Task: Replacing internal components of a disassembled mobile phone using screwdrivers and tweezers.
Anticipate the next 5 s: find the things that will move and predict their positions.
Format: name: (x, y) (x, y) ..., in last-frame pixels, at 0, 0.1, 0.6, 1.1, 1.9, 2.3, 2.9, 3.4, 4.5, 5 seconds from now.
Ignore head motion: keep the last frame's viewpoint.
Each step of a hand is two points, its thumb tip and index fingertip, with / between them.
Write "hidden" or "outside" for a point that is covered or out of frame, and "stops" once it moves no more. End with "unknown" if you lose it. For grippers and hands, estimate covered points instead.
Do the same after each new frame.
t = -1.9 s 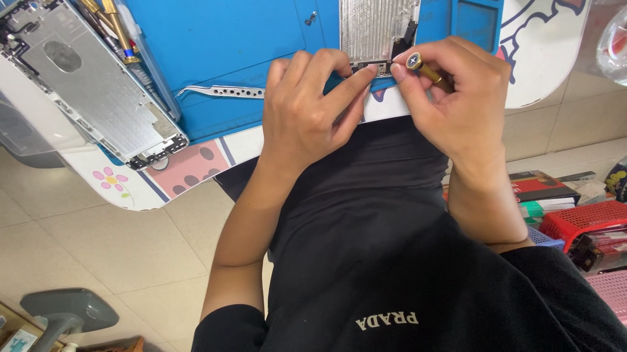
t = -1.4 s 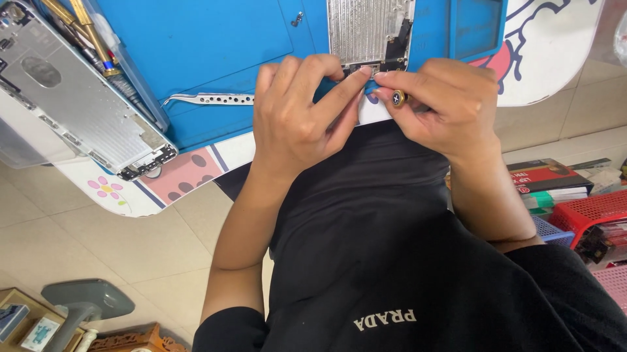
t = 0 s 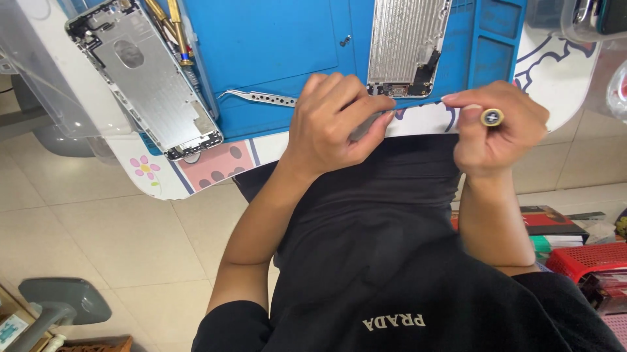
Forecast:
gold precision screwdriver: (489, 117) (512, 116) (496, 128) (490, 69) (470, 59) (450, 13) (413, 20) (412, 19) (472, 69) (465, 70)
left hand: (388, 115)/(387, 107) (389, 115)/(387, 107) (383, 113)/(383, 106) (382, 108)/(385, 102) (382, 106)/(384, 101) (384, 106)/(385, 99) (387, 106)/(388, 98) (386, 104)/(388, 99) (395, 107)/(381, 91) (391, 106)/(380, 100)
right hand: (457, 102)/(449, 98) (488, 102)/(463, 94) (544, 144)/(501, 101) (507, 93)/(508, 69) (491, 72)/(503, 57) (481, 29)/(484, 13) (442, 23)/(443, 17) (437, 25)/(439, 23) (537, 60)/(501, 47) (524, 63)/(493, 46)

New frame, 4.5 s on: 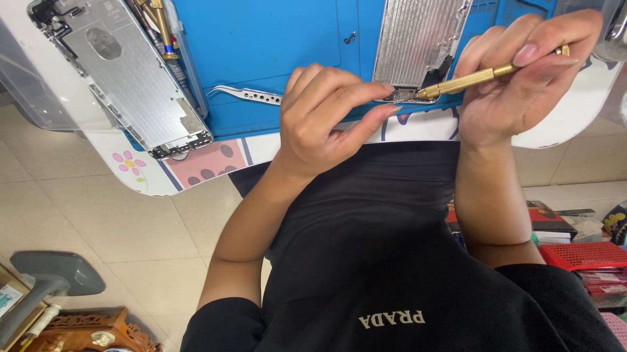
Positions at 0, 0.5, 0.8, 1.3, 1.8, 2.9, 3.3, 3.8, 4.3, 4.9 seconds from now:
gold precision screwdriver: (485, 75) (477, 76) (476, 75) (478, 75) (474, 76) (453, 99) (433, 106) (439, 113) (551, 77) (539, 101)
left hand: (397, 112)/(384, 94) (393, 110)/(382, 102) (394, 107)/(380, 103) (395, 108)/(382, 103) (393, 107)/(380, 104) (400, 119)/(390, 91) (397, 113)/(391, 92) (391, 109)/(383, 97) (400, 124)/(392, 108) (400, 117)/(400, 100)
right hand: (559, 72)/(519, 53) (544, 74)/(511, 50) (540, 74)/(510, 48) (536, 77)/(510, 53) (534, 78)/(504, 55) (502, 119)/(492, 80) (464, 136)/(450, 100) (390, 135)/(399, 102) (580, 96)/(551, 70) (538, 109)/(515, 77)

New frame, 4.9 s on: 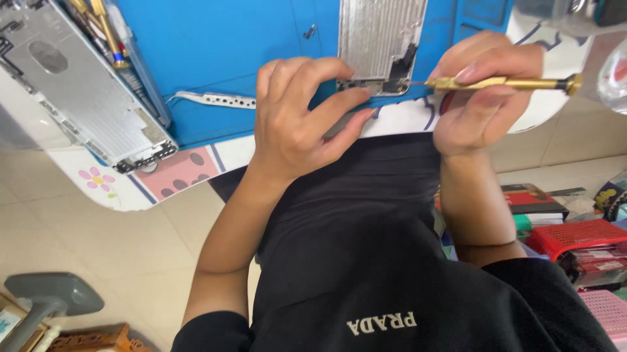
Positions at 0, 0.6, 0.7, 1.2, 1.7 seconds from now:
gold precision screwdriver: (500, 84) (443, 98) (441, 98) (436, 100) (433, 100)
right hand: (498, 93)/(475, 61) (422, 109)/(411, 88) (419, 111)/(408, 89) (416, 110)/(408, 89) (412, 113)/(406, 91)

